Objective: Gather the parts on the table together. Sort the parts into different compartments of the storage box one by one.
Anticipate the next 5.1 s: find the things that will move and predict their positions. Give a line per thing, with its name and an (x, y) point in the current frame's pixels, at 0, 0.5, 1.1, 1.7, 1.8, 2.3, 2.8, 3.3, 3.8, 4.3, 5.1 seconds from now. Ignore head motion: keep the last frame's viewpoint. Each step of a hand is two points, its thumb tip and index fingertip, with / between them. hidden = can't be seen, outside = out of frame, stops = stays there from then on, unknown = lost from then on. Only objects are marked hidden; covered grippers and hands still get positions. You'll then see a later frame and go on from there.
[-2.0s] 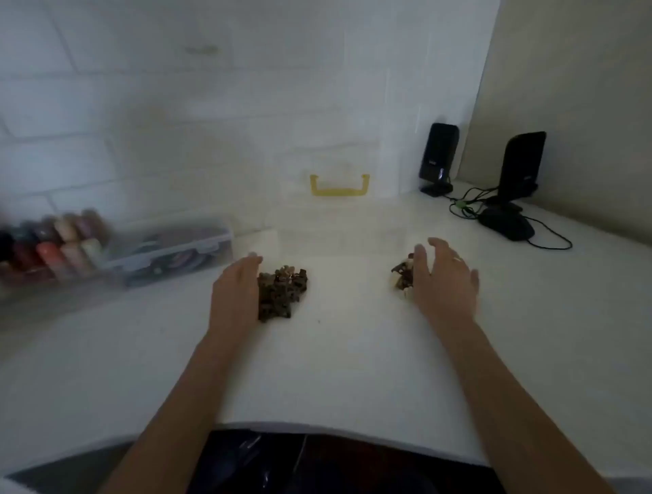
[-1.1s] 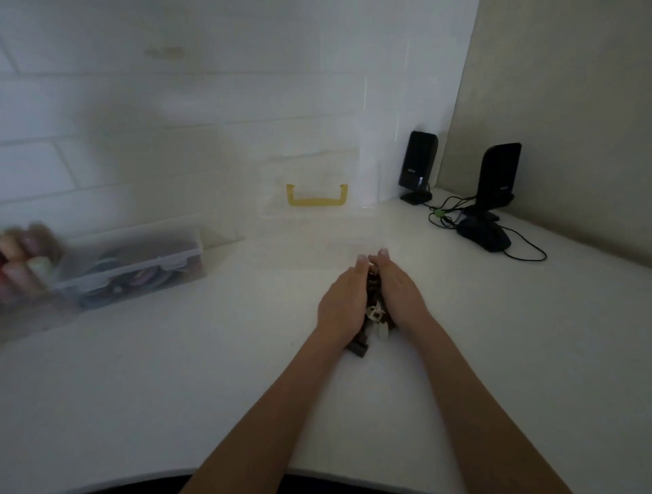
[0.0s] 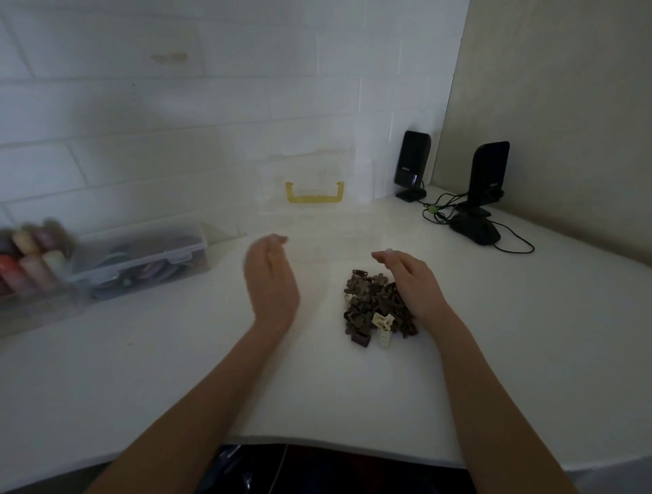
clear compartment box with yellow handle: (316, 229) (316, 229) (311, 234) (304, 241) (303, 240) (301, 237) (301, 238) (307, 238) (311, 238) (313, 239) (306, 235)
pile of small hair clips: (378, 308) (374, 310) (374, 310) (352, 312) (352, 306) (354, 322) stops
small brown butterfly hair clip: hidden hidden hidden hidden hidden (340, 278) (338, 271) (265, 284) (268, 286) (268, 286) (263, 289)
gray-brown flower hair clip: hidden hidden hidden hidden hidden hidden hidden hidden (326, 294) (327, 297) (283, 279)
left hand: (270, 242)/(284, 240) (268, 225)/(265, 230) (258, 258)/(253, 228) (251, 247)/(248, 236) (252, 247)/(251, 235) (247, 244)/(249, 230) (240, 238)/(247, 231) (242, 243)/(255, 239) (254, 243)/(257, 235) (253, 245)/(258, 236) (251, 254)/(256, 245)
right hand: (387, 248)/(371, 251) (376, 257)/(361, 268) (365, 282)/(352, 258) (328, 339)/(324, 295) (335, 320)/(329, 295) (348, 270)/(349, 267) (344, 261)/(340, 260) (266, 266)/(265, 266) (342, 292)/(326, 282) (330, 297)/(327, 290) (291, 276)/(291, 277)

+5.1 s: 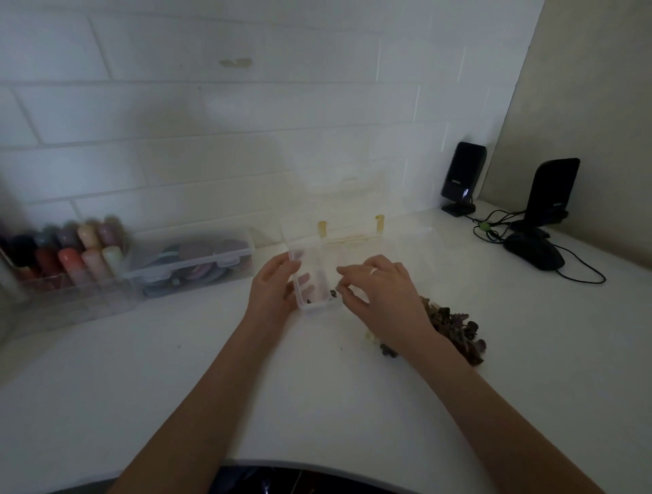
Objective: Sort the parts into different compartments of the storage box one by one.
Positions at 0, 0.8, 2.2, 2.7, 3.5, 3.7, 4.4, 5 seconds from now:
clear compartment box with yellow handle: (360, 249) (360, 258) (371, 263) (373, 265) (371, 263) (375, 263) (362, 261) (368, 265)
small brown butterfly hair clip: (309, 300) hidden (318, 314) (320, 317) (319, 314) (323, 317) (308, 310) (313, 314)
gray-brown flower hair clip: (333, 293) (336, 297) (345, 308) (346, 311) (345, 308) (350, 311) (336, 303) (340, 309)
brown flower hair clip: hidden hidden (371, 304) (375, 305) (387, 297) (359, 293) (331, 296) (336, 299)
cream flower hair clip: (372, 339) (372, 339) (372, 339) (372, 339) (372, 339) (372, 339) (362, 345) (369, 310)
left hand: (300, 263)/(304, 255) (308, 272)/(304, 251) (309, 280)/(318, 258) (314, 280)/(321, 257) (314, 274)/(319, 257) (314, 280)/(323, 258) (300, 276)/(310, 255) (303, 279)/(314, 257)
right hand: (343, 291)/(342, 292) (372, 355)/(356, 306) (395, 287)/(383, 281) (361, 309)/(373, 312) (374, 299)/(372, 293) (350, 304)/(350, 293) (362, 338)/(358, 335) (369, 313)/(359, 290)

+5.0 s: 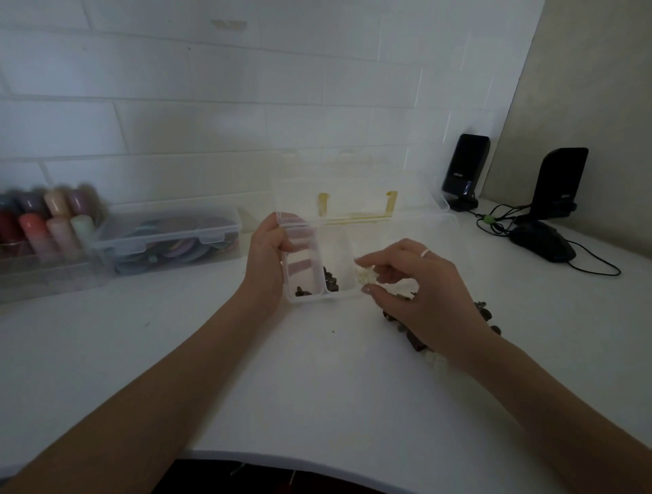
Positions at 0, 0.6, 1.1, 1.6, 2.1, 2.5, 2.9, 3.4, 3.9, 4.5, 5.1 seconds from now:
clear compartment box with yellow handle: (365, 237) (368, 236) (357, 234) (362, 236) (368, 238) (372, 236) (355, 234) (357, 238) (371, 239) (374, 240) (378, 237)
small brown butterfly hair clip: (303, 292) (302, 293) (293, 289) (298, 292) (305, 296) (311, 296) (303, 293) (295, 290) (309, 299) (310, 300) (315, 301)
cream flower hair clip: (366, 276) (334, 276) (324, 272) (328, 273) (336, 276) (339, 276) (324, 269) (329, 273) (338, 279) (342, 279) (340, 272)
beige flower hair clip: hidden hidden (398, 302) (381, 272) (380, 264) (343, 284) (329, 275) (333, 279) (343, 290) stops
dark brown flower hair clip: hidden (388, 321) (388, 321) (388, 321) (388, 321) (388, 321) (381, 324) (374, 283) (371, 275) (373, 264) (349, 267)
left hand: (292, 251)/(306, 228) (294, 251)/(306, 229) (284, 248)/(296, 228) (290, 251)/(303, 228) (296, 256)/(310, 231) (302, 254)/(312, 232) (287, 240)/(294, 229) (291, 243)/(298, 231) (299, 257)/(314, 234) (301, 261)/(315, 236) (303, 264)/(317, 238)
right hand: (365, 288)/(355, 260) (379, 265)/(373, 262) (394, 295)/(382, 290) (379, 285)/(388, 262) (376, 274)/(390, 270) (346, 285)/(336, 288) (374, 312)/(363, 297) (369, 296)/(363, 252) (368, 287)/(370, 264) (365, 274)/(380, 264) (349, 276)/(349, 293)

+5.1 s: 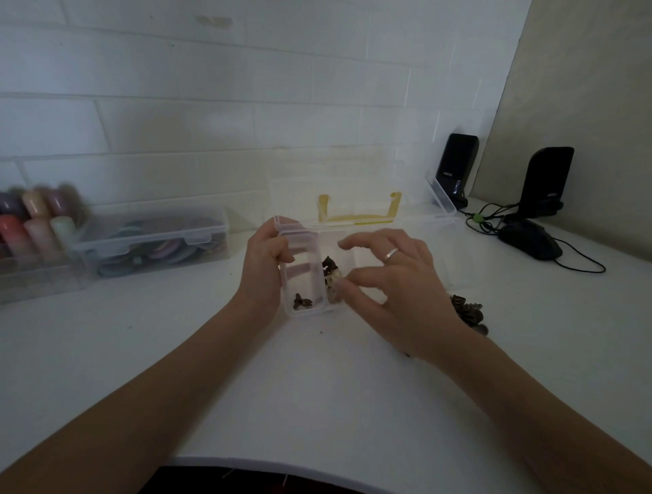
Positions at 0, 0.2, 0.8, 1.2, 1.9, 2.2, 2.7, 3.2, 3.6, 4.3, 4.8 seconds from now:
clear compartment box with yellow handle: (366, 236) (366, 236) (359, 240) (351, 236) (352, 237) (356, 239) (364, 241) (356, 240) (338, 233) stops
pile of small hair clips: (458, 319) (458, 319) (458, 319) (458, 319) (458, 319) (458, 319) (458, 319) (458, 319) (458, 319) (408, 344) (393, 343)
small brown butterfly hair clip: (303, 301) (302, 301) (293, 297) (286, 294) (288, 296) (293, 298) (300, 302) (292, 299) (277, 291) stops
cream flower hair clip: (328, 272) (327, 270) (326, 264) (318, 260) (319, 261) (325, 264) (332, 268) (324, 267) (308, 260) stops
dark brown flower hair clip: (329, 267) (329, 262) (317, 256) (309, 253) (311, 255) (314, 256) (322, 259) (315, 258) (298, 253) stops
gray flower hair clip: hidden hidden hidden (404, 306) (377, 267) (367, 259) (338, 289) (330, 288) (316, 278) stops
left hand: (290, 264)/(303, 237) (291, 263)/(304, 236) (284, 254)/(296, 236) (276, 252)/(285, 232) (278, 254)/(289, 231) (282, 257)/(294, 232) (289, 262)/(302, 233) (281, 254)/(292, 233) (266, 250)/(271, 232) stops
right hand: (335, 276)/(337, 293) (327, 290)/(326, 289) (393, 249)/(409, 270) (394, 300)/(388, 294) (379, 268)/(382, 264) (374, 269)/(378, 275) (340, 288)/(342, 293) (367, 264)/(375, 267) (436, 256)/(435, 262) (365, 371)/(338, 295) (376, 297)/(360, 288)

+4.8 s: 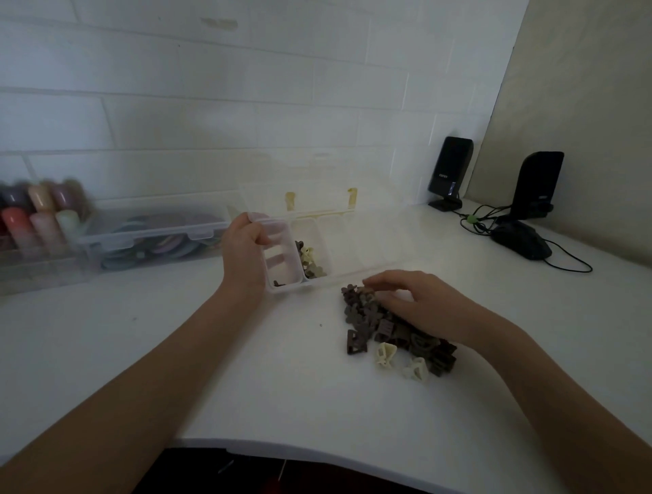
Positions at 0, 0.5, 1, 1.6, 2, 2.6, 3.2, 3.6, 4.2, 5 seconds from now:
clear compartment box with yellow handle: (336, 229) (337, 230) (349, 231) (358, 231) (343, 229) (341, 228) (348, 231) (351, 224) (350, 230) (352, 231)
small brown butterfly hair clip: (278, 283) (279, 284) (287, 288) (292, 288) (280, 283) (279, 282) (288, 287) (290, 289) stops
cream flower hair clip: (308, 254) (308, 254) (319, 257) (325, 263) (314, 259) (314, 258) (319, 259) (320, 261) (321, 263) (324, 266)
dark brown flower hair clip: (300, 245) (300, 246) (311, 248) (316, 252) (305, 250) (305, 249) (310, 250) hidden hidden hidden
gray flower hair clip: (315, 271) (315, 272) (324, 278) (331, 282) (319, 272) (319, 271) (325, 277) (330, 280) stops
tiny cream hair clip: hidden (369, 271) (365, 264) (349, 281) hidden hidden hidden hidden hidden hidden
tan flower hair clip: hidden (369, 299) (369, 299) (369, 299) (369, 299) (369, 296) (356, 274) (318, 246) (315, 249) (318, 253)
left hand: (269, 245)/(275, 227) (269, 246)/(275, 228) (275, 252)/(289, 225) (283, 254)/(296, 228) (290, 233)/(284, 227) (288, 233)/(285, 223) (290, 242)/(290, 227) (288, 249)/(288, 232) stops
right hand: (374, 292)/(359, 283) (365, 284)/(367, 261) (364, 272)/(373, 271) (370, 268)/(361, 261) (382, 279)/(370, 275) (369, 300)/(363, 287) (350, 280)/(361, 268) (315, 253)/(325, 251) (358, 292)/(341, 279) (352, 302)/(344, 297)

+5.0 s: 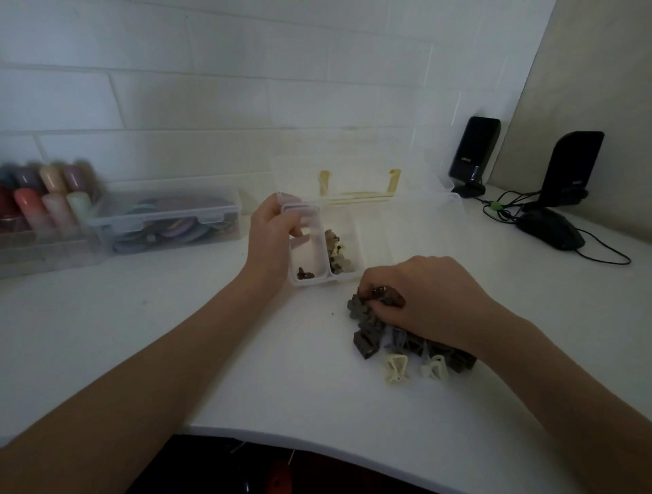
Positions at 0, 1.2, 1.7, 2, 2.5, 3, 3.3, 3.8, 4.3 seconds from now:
clear compartment box with yellow handle: (368, 216) (371, 216) (377, 216) (377, 216) (382, 217) (382, 217) (380, 216) (373, 213) (374, 214)
tiny cream hair clip: hidden (358, 266) (359, 269) (358, 269) (363, 254) (365, 266) stops
dark brown rectangular hair clip: (379, 294) (394, 248) (395, 249) (398, 253) (391, 259) (384, 266) (380, 270) (402, 250) (422, 232)
left hand: (301, 234)/(301, 217) (292, 241)/(308, 210) (293, 242)/(309, 211) (296, 241)/(310, 210) (300, 244)/(318, 214) stops
right hand: (366, 291)/(357, 285) (392, 257)/(379, 235) (391, 254)/(379, 240) (393, 255)/(376, 243) (380, 266)/(357, 235) (385, 266)/(362, 258) (361, 259)/(336, 250) (320, 283)/(284, 263) (413, 228)/(428, 217)

